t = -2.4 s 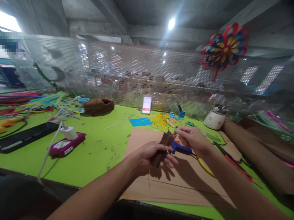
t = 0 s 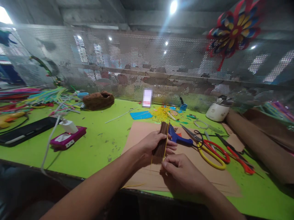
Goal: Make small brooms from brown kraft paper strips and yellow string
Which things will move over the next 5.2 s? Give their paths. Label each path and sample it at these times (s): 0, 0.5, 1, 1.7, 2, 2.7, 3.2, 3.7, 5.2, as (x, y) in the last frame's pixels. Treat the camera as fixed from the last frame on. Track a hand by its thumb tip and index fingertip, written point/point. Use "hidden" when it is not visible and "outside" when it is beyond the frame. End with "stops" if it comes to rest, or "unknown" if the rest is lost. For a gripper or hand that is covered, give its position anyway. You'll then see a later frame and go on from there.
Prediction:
folded brown kraft paper bundle: (161, 142) (161, 143) (161, 143) (164, 144) (164, 147) (164, 142) (164, 144) (163, 141) (153, 128)
yellow string: (165, 147) (165, 147) (165, 145) (167, 148) (166, 148) (166, 148) (164, 152) (163, 153) (156, 145)
left hand: (167, 138)/(169, 137) (167, 140)/(170, 139) (167, 137)/(171, 135) (171, 142)/(178, 143) (171, 140)/(178, 143) (171, 140)/(178, 141) (172, 141)/(177, 142) (171, 138)/(176, 135) (155, 121)/(163, 123)
right hand: (163, 164)/(165, 177) (164, 158)/(167, 172) (169, 180)/(168, 189) (173, 125)/(173, 132) (173, 127)/(172, 132) (172, 129)/(172, 131) (169, 135)/(167, 132) (166, 142)/(165, 133) (155, 150)/(161, 159)

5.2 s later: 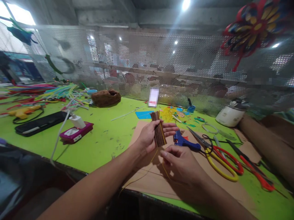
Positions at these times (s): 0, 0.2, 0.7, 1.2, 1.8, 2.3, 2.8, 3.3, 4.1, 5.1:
folded brown kraft paper bundle: (158, 129) (158, 130) (165, 142) (169, 148) (185, 118) (170, 149) (165, 159) (167, 155) (162, 159) (163, 157)
yellow string: (161, 147) (162, 147) (159, 158) (148, 170) (190, 129) (182, 170) outside (169, 213) outside (157, 207)
left hand: (161, 122)/(170, 124) (161, 123)/(166, 124) (172, 137)/(176, 147) (176, 150)/(172, 168) (151, 130)/(162, 129) (126, 113)/(129, 110) (160, 156)/(160, 165) (174, 154)/(177, 159) (174, 159)/(172, 165) (171, 153)/(171, 166)
right hand: (160, 152)/(165, 162) (159, 155)/(164, 163) (185, 140)/(177, 125) (180, 147)/(170, 144) (199, 125)/(195, 125) (184, 164)/(189, 168) (167, 164)/(169, 171) (164, 165)/(164, 166) (175, 144)/(177, 134) (175, 146)/(175, 138)

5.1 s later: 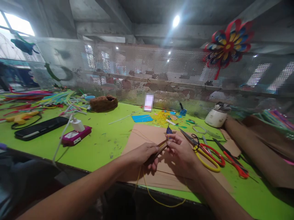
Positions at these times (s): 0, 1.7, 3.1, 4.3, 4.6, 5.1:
folded brown kraft paper bundle: (156, 153) (150, 143) (153, 131) (157, 135) stops
yellow string: (151, 194) (157, 192) (150, 157) (151, 153) stops
blue hot glue gun: (170, 132) (170, 132) (170, 137) (175, 133) (176, 134) (178, 131)
left hand: (163, 148)/(163, 160) (152, 143)/(153, 134) (156, 135)/(156, 134) (158, 137)/(160, 139) (159, 137)/(159, 139) (158, 138)/(160, 141)
right hand: (166, 142)/(167, 137) (147, 144)/(146, 146) (176, 144)/(171, 137) (177, 138)/(176, 148) (178, 139)/(177, 148) (179, 136)/(179, 148)

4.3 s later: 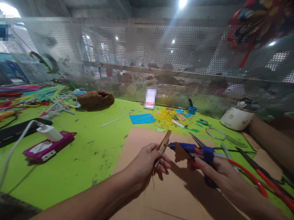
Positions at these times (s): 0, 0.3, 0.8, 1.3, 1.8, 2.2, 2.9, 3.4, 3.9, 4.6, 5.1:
blue hot glue gun: (193, 152) (194, 152) (197, 149) (200, 145) (201, 142) (199, 145) (202, 143) (205, 143) (200, 147) (204, 144) (198, 148)
left hand: (164, 152)/(166, 155) (165, 152)/(166, 156) (164, 154)/(167, 160) (166, 154)/(166, 160) (167, 155)/(167, 159) (166, 153)/(167, 161) (167, 153)/(166, 160) (165, 155)/(165, 156) (164, 156)/(165, 159) stops
right hand: (194, 159)/(191, 170) (196, 161)/(193, 171) (198, 155)/(197, 171) (201, 152)/(199, 168) (201, 149)/(199, 162) (200, 153)/(200, 168) (200, 151)/(202, 166) (202, 151)/(202, 165) (199, 155)/(202, 171) (201, 151)/(200, 164) (197, 157)/(203, 173)

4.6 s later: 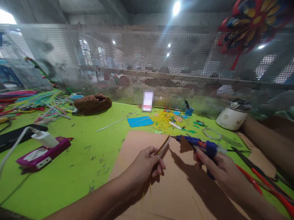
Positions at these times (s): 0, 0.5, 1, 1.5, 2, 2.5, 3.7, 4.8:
blue hot glue gun: (198, 145) (192, 150) (198, 145) (190, 152) (197, 146) (189, 157) (192, 154) (199, 146)
right hand: (197, 152)/(197, 165) (193, 159)/(200, 174) (197, 152)/(199, 166) (191, 163)/(196, 175) (196, 154)/(199, 167) (192, 166)/(199, 179) (194, 161)/(204, 179) (198, 154)/(200, 167)

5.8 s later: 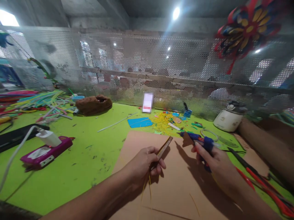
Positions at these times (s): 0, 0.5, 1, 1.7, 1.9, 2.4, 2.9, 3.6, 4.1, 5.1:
folded brown kraft paper bundle: (161, 153) (159, 151) (165, 153) (158, 141) (157, 143) (155, 140) (154, 139) (157, 145) (169, 155) (167, 161)
yellow string: (149, 180) (148, 179) (152, 183) (151, 177) (150, 177) (152, 171) (151, 173) (149, 179) (146, 206) (144, 205)
blue hot glue gun: (199, 141) (179, 151) (179, 156) stops
left hand: (160, 163)/(161, 160) (157, 161)/(159, 157) (170, 160)/(173, 157) (161, 150)/(163, 147) (161, 151)/(163, 150) (159, 150)/(159, 145) (159, 148)/(159, 145) (163, 150)/(162, 151) (175, 161)/(175, 161) (171, 154)/(170, 165)
right hand: (195, 145)/(195, 157) (185, 156)/(180, 145) (171, 143)/(168, 146) (145, 187)/(149, 204) (146, 191)/(153, 208) (154, 183)/(152, 183) (147, 182)/(152, 190) (155, 189)/(158, 193) (174, 140)/(185, 126) (176, 144)/(177, 137)

